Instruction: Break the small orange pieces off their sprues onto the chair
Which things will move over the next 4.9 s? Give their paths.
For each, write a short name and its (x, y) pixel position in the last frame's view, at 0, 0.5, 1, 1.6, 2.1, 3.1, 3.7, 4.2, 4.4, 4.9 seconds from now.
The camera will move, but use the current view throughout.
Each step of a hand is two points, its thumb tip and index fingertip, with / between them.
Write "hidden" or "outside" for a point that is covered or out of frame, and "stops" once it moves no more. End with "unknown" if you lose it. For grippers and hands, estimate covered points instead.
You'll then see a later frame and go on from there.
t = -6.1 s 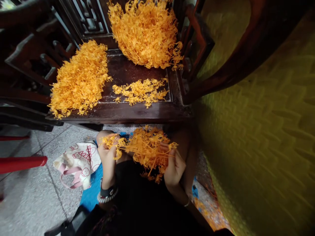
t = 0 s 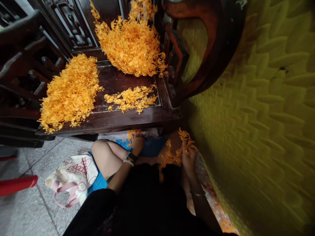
tangled bunch of orange plastic sprues: (134, 136) (136, 135) (137, 134) (138, 143) stops
single branching orange plastic sprue: (173, 152) (178, 155) (177, 156) (169, 150) (160, 140) (123, 175) (134, 173) (159, 164) (162, 158) (162, 151)
left hand: (144, 138)/(143, 135) (155, 136)/(155, 131) (155, 131)/(154, 128) (141, 107)/(144, 102) (145, 104)/(144, 93) (81, 112)/(83, 137) (123, 60)/(111, 86) (78, 20)/(94, 57) (144, 83)/(144, 85) (162, 129)/(172, 118)
right hand: (183, 143)/(180, 154) (187, 147)/(184, 158) (186, 147)/(183, 159) (173, 143)/(173, 154) (152, 146)/(155, 143) (127, 167)/(134, 182) (147, 160)/(151, 179) (168, 161)/(162, 174) (163, 153)/(163, 167) (154, 144)/(157, 158)

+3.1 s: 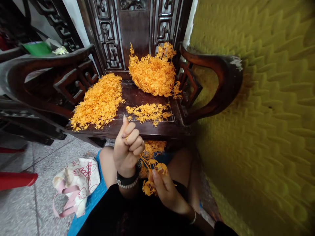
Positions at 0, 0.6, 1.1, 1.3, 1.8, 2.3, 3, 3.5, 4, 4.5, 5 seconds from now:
single branching orange plastic sprue: (151, 174) (164, 170) (178, 172) (181, 166) (179, 161) (174, 167) (175, 159) (177, 163) (175, 153) (189, 154) (179, 147)
left hand: (126, 118)/(125, 137) (165, 89)/(156, 104) (139, 63)/(140, 83) (163, 103)/(163, 104) (182, 141)/(190, 134) (176, 143)/(167, 149) (158, 102)/(155, 107) (183, 138)/(189, 134) (188, 112)/(183, 123) (156, 104)/(156, 105) (173, 133)/(171, 137)
right hand: (151, 169)/(153, 186) (173, 162)/(172, 183) (188, 168)/(180, 182) (184, 161)/(180, 175) (172, 154)/(173, 168) (167, 153)/(172, 168) (176, 156)/(173, 172) (177, 149)/(173, 165) (181, 145)/(176, 158) (197, 141)/(185, 151) (186, 137)/(181, 149)

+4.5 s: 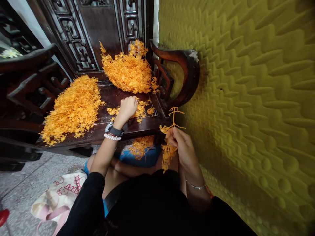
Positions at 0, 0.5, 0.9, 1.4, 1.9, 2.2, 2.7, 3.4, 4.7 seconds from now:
single branching orange plastic sprue: (169, 139) (161, 135) (143, 134) (155, 130) (167, 136) (162, 143) (157, 160) (158, 160) (135, 162)
left hand: (136, 100)/(136, 101) (153, 124)/(153, 128) (133, 134)/(133, 148) (141, 107)/(137, 117) (139, 106)/(133, 109) (158, 136)/(156, 122) (125, 137)/(123, 139) (113, 115)/(114, 121) (144, 153)/(130, 135)
right hand: (174, 126)/(166, 137) (165, 125)/(163, 136) (167, 125)/(165, 144) (171, 116)/(168, 129) (195, 117)/(193, 131) (187, 119)/(185, 136) (176, 137)/(177, 153) (185, 142)/(184, 161) (137, 140)/(130, 140)

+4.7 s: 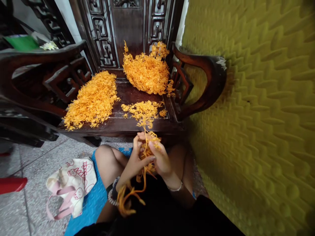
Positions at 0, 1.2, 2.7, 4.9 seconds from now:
single branching orange plastic sprue: (145, 161) (157, 184) (125, 167) (136, 157)
left hand: (154, 154)/(142, 134) (166, 180)/(163, 189) (124, 155)/(126, 153) (142, 147)/(143, 143)
right hand: (150, 140)/(143, 138) (238, 120)/(223, 150) (173, 94)/(163, 105) (148, 131)/(148, 131)

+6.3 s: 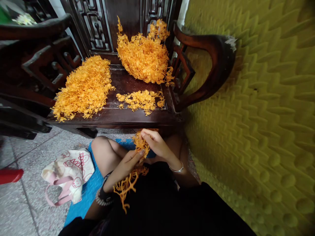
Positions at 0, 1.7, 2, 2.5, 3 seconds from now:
single branching orange plastic sprue: (133, 169) (119, 155) (124, 156) (129, 159) (129, 168)
left hand: (145, 150)/(139, 162) (128, 131)/(130, 148) (136, 136)/(133, 153) (141, 138)/(146, 141) (142, 139)/(143, 147)
right hand: (141, 132)/(142, 141) (133, 130)/(140, 137) (129, 140)/(132, 130) (153, 118)/(154, 131) (138, 125)/(148, 137)

